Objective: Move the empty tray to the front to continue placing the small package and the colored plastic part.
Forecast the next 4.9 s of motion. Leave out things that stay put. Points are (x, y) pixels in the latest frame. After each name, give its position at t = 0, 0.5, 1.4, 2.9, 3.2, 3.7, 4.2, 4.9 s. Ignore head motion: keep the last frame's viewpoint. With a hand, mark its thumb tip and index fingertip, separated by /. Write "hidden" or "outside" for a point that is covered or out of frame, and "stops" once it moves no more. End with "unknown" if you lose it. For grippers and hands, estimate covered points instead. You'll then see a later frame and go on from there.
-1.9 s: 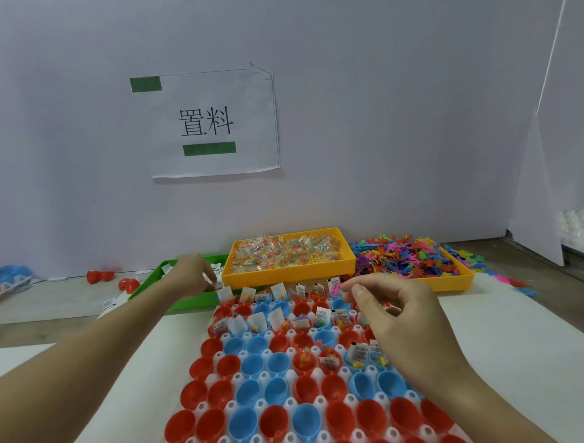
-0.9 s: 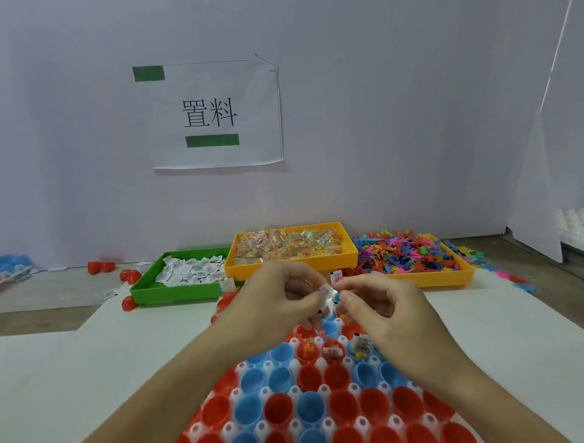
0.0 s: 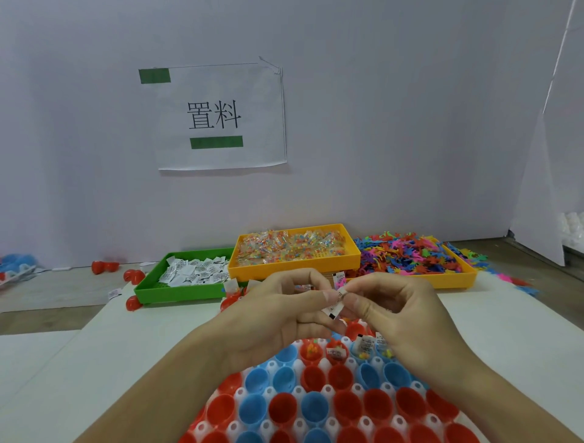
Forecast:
small white paper packet: (335, 308) (337, 302) (308, 345) (307, 352) stops
left hand: (341, 297)/(332, 298) (342, 314)/(344, 314) (312, 334)/(315, 332) (294, 303)/(290, 294) (249, 260)/(249, 264) (251, 258)/(250, 262) (301, 276)/(299, 272) (288, 290)/(292, 298)
right hand: (344, 299)/(337, 294) (339, 307)/(334, 289) (345, 301)/(336, 284) (417, 275)/(401, 269) (413, 268)/(403, 264) (386, 266)/(390, 266) (349, 262)/(346, 255) (349, 288)/(343, 283)

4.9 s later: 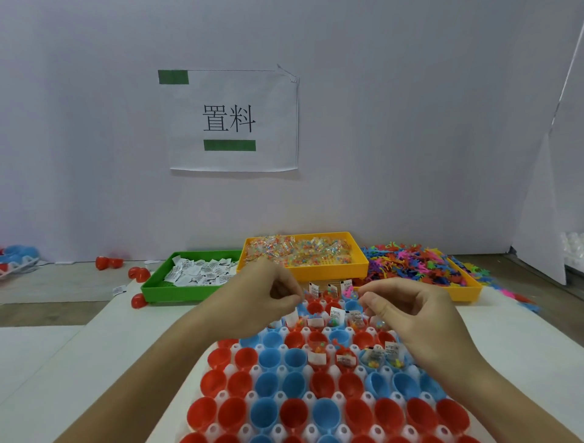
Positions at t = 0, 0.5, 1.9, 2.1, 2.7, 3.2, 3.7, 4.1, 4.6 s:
clear bag of colored beads: hidden hidden (289, 250) (295, 239) (348, 301) (299, 305) (295, 348) (294, 352) (296, 357)
left hand: (300, 295)/(304, 303) (301, 332)/(302, 339) (290, 250)/(290, 250) (291, 231)/(293, 234) (347, 302)/(353, 292) (291, 299)/(299, 299) (295, 339)/(299, 338) (297, 340)/(303, 342) (296, 347)/(300, 347)
right hand: (363, 296)/(358, 291) (364, 298)/(359, 294) (371, 292)/(366, 282) (371, 292)/(363, 283) (353, 305)/(350, 298) (359, 302)/(356, 294) (358, 303)/(351, 294) (359, 303)/(350, 296) (361, 304)/(351, 299)

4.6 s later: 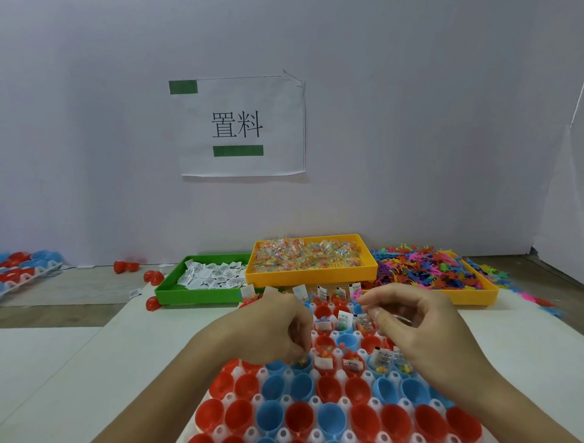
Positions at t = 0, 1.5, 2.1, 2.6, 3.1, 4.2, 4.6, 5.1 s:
small white paper packet: hidden (230, 273) (280, 313) (301, 349) (299, 355) (300, 362) (296, 356) (296, 356)
left hand: (303, 350)/(307, 350) (226, 272)/(228, 274) (282, 304)/(280, 311) (304, 344)/(303, 344) (305, 351)/(307, 344) (309, 351)/(306, 347) (302, 320)/(296, 309) (212, 288)/(235, 326)
right hand: (367, 308)/(356, 303) (373, 302)/(361, 299) (369, 307)/(357, 303) (371, 307)/(359, 302) (374, 303)/(360, 300) (372, 306)/(360, 300) (412, 300)/(398, 293) (423, 323)/(433, 344)

